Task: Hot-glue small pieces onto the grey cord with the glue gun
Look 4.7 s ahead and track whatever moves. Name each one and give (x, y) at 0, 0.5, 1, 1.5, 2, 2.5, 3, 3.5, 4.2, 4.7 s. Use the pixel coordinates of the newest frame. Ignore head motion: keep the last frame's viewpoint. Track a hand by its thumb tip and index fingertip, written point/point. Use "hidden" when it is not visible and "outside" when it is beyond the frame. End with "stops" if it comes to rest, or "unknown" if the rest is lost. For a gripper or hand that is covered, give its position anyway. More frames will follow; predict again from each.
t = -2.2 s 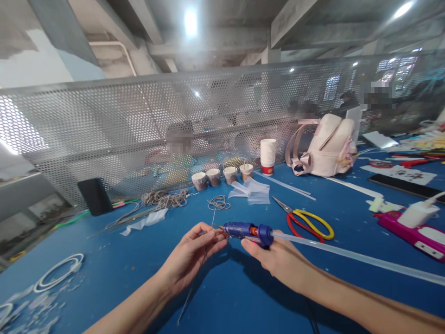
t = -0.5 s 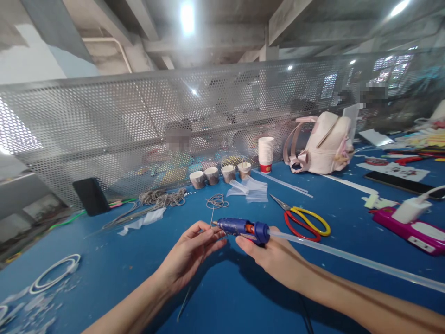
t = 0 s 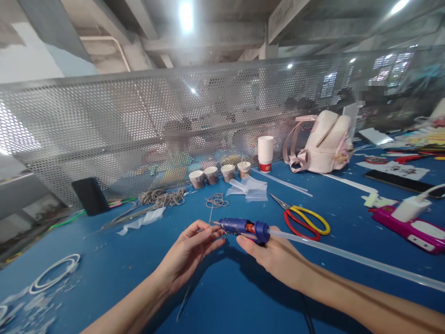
blue hot glue gun: (245, 229) (246, 230) (243, 229) (245, 229) (244, 228) (254, 214) (249, 226) (253, 227) stops
grey cord on thin wire: (209, 229) (207, 228) (206, 226) (206, 226) (207, 226) (203, 225) (189, 230) (192, 270) (194, 255) (198, 256)
left hand: (214, 229)/(210, 234) (212, 228)/(207, 231) (212, 228)/(206, 231) (211, 228)/(205, 231) (211, 228)/(207, 232) (207, 227)/(202, 230) (195, 230)/(188, 237) (196, 276)/(191, 288) (198, 258)/(195, 269) (198, 258)/(200, 263)
right hand: (239, 236)/(251, 255) (239, 237)/(250, 254) (240, 237)/(245, 252) (240, 235)/(249, 252) (239, 235)/(246, 252) (247, 220)/(249, 239) (265, 241)/(275, 243) (203, 278)/(206, 261) (219, 257)/(217, 260) (223, 255)/(220, 259)

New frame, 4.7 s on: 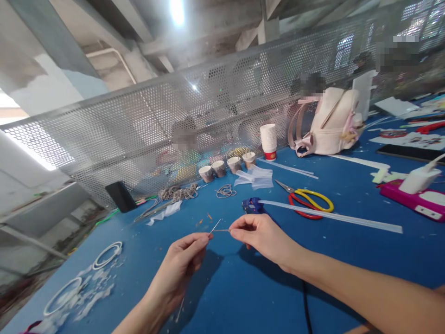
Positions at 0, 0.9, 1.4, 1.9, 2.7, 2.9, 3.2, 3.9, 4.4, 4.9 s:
grey cord on thin wire: (210, 234) (209, 238) (211, 238) (211, 240) (211, 241) (211, 241) (212, 238) (212, 244) stops
left hand: (210, 235)/(213, 240) (214, 239)/(211, 242) (215, 241)/(216, 248) (213, 242)/(213, 242) (215, 243)/(209, 250) (215, 242)/(208, 248) (212, 238)/(220, 242) (217, 243)/(206, 253) (217, 241)/(223, 245) (218, 247)/(216, 255)
right hand: (230, 232)/(229, 236) (230, 236)/(230, 240) (230, 236)/(231, 239) (231, 237)/(232, 240) (229, 239)/(230, 243) (228, 240)/(230, 244) (228, 241)/(229, 245) stops

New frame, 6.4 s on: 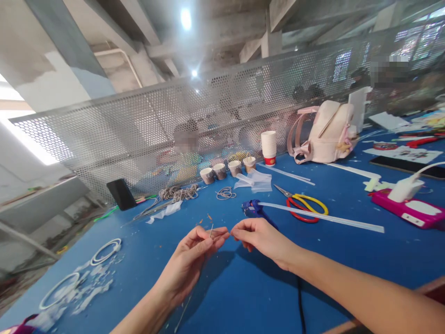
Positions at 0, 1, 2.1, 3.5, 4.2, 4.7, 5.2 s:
blue hot glue gun: (253, 209) (250, 219) (243, 228) stops
grey cord on thin wire: (210, 235) (207, 226) (210, 228) stops
left hand: (213, 238)/(209, 244) (210, 227)/(205, 232) (214, 229)/(209, 234) stops
right hand: (232, 233)/(233, 240) (246, 228)/(251, 242) (242, 237)/(249, 248) stops

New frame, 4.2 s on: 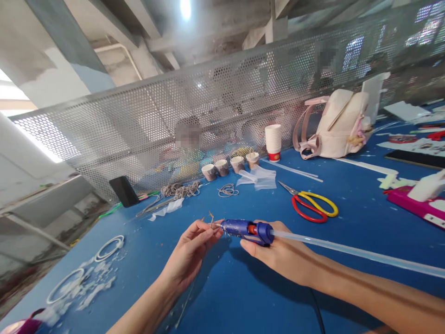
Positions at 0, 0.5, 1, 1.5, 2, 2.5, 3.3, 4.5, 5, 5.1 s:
blue hot glue gun: (248, 230) (245, 230) (247, 230) (247, 230) (245, 230) (247, 231) (253, 218) (231, 214) (237, 208) (237, 209)
right hand: (243, 240)/(255, 251) (244, 239)/(253, 252) (243, 237)/(253, 249) (244, 238)/(251, 251) (243, 238)/(252, 252) (244, 239)/(253, 251) (247, 228)/(261, 245) (223, 227)/(224, 222) (223, 226)/(225, 228) (221, 226)/(224, 229)

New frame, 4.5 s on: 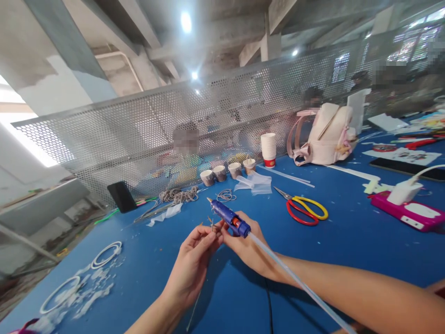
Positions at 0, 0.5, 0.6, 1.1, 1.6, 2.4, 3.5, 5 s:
blue hot glue gun: (230, 218) (236, 212) (237, 213) (240, 232) (238, 235) (236, 233) stops
grey cord on thin wire: (212, 230) (206, 228) (206, 228) (196, 228) (195, 228) stops
left hand: (218, 232)/(214, 235) (210, 230)/(205, 234) (210, 230)/(204, 234) (200, 230)/(196, 233) (200, 230)/(197, 231) (198, 226)/(198, 229) stops
right hand: (224, 230)/(224, 225) (223, 229)/(225, 231) (222, 229)/(225, 232) (232, 239)/(238, 247) (229, 242)/(235, 251) (229, 239)/(231, 248) stops

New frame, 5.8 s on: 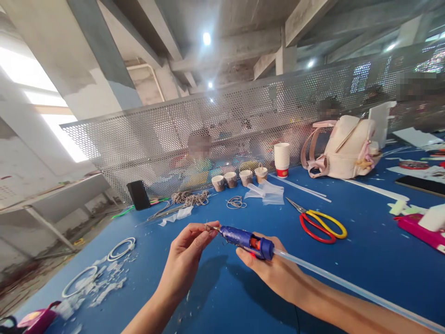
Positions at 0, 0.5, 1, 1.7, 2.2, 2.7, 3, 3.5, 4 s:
blue hot glue gun: (247, 241) (248, 241) (249, 240) (247, 242) (254, 232) (255, 232) (257, 238) stops
grey cord on thin wire: (208, 229) (207, 229) (206, 228) (206, 229) (203, 228) (205, 233) (206, 236) (219, 254) (221, 252)
left hand: (209, 232)/(211, 232) (209, 231)/(211, 232) (207, 231)/(208, 231) (208, 231)/(209, 231) (205, 230)/(206, 230) (207, 234)/(208, 235) (207, 238)/(208, 240) (219, 258)/(222, 261) (221, 254)/(224, 259)
right hand: (241, 246)/(244, 257) (242, 247)/(241, 258) (243, 247)/(242, 258) (240, 248)/(236, 253) (248, 238)/(250, 247) (251, 236)/(253, 242) (271, 253)/(283, 256) (231, 255)/(231, 253) (241, 249)/(240, 256)

